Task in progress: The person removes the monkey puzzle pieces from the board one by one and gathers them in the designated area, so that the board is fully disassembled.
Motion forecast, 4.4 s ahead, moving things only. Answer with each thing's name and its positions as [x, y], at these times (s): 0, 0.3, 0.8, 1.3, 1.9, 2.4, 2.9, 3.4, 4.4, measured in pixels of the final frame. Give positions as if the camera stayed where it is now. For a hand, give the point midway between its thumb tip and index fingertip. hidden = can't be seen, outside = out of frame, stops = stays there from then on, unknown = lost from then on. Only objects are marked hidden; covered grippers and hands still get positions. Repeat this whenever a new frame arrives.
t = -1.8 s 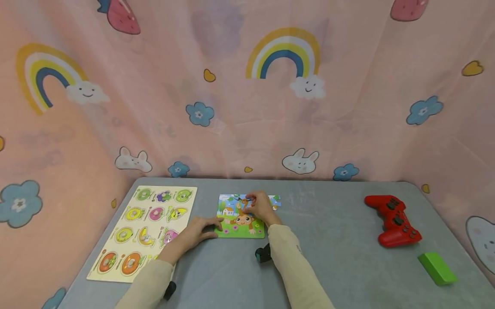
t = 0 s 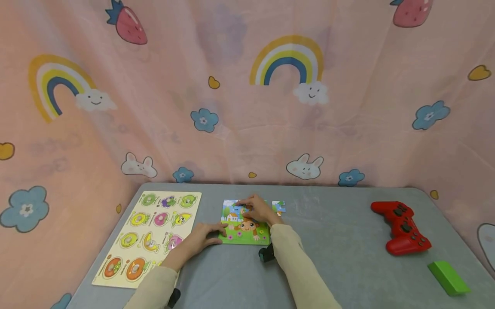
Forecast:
blue puzzle piece with monkey tail: [242, 209] [245, 208] [246, 208] [247, 206] [249, 207] [253, 208] [262, 207] [277, 204] [295, 204]
right hand: [247, 208] [250, 208] [252, 206] [256, 204] [257, 204] [261, 204] [271, 204] [284, 204] [303, 204]

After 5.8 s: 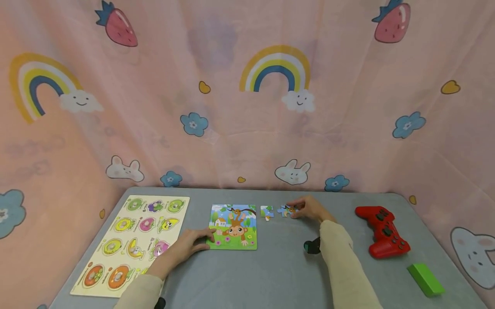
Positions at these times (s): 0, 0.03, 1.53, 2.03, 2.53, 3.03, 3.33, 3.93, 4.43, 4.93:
right hand: [296, 209] [296, 209] [298, 210] [299, 203] [281, 206] [263, 208] [259, 210] [257, 211] stops

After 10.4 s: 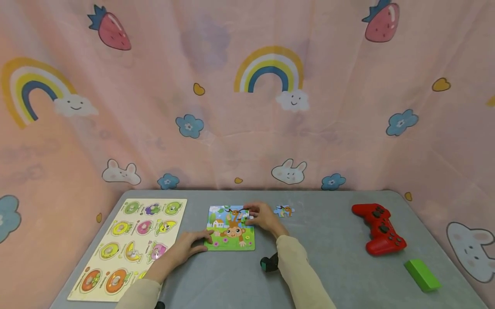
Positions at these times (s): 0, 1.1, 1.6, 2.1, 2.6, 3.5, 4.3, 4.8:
corner puzzle piece with tree branch: [245, 213] [245, 213] [248, 212] [253, 213] [264, 213] [290, 212] [308, 209] [305, 210]
right hand: [251, 215] [253, 211] [257, 211] [263, 211] [274, 210] [301, 209] [317, 205] [315, 206]

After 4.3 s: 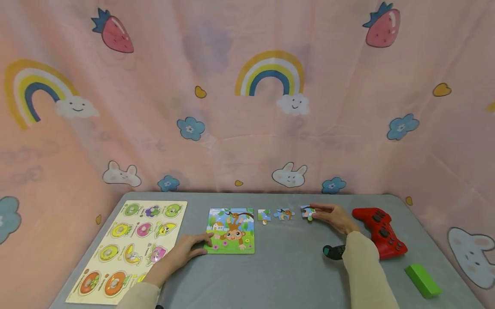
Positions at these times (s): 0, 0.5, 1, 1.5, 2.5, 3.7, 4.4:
right hand: [318, 209] [315, 209] [315, 208] [314, 210] [316, 203] [264, 221] [234, 224]

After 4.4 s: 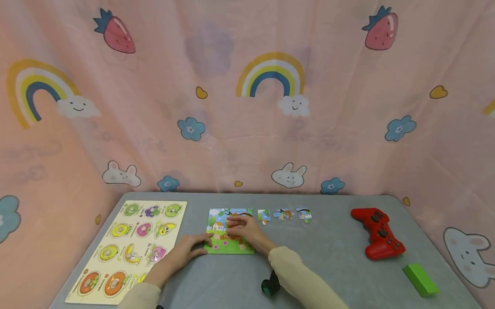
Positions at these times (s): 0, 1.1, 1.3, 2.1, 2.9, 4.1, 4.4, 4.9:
puzzle piece with little house: [217, 229] [217, 229] [217, 229] [218, 229] [219, 229] [239, 229] [248, 228] [261, 230]
right hand: [234, 224] [230, 224] [229, 226] [228, 227] [229, 229] [253, 226] [262, 225] [274, 227]

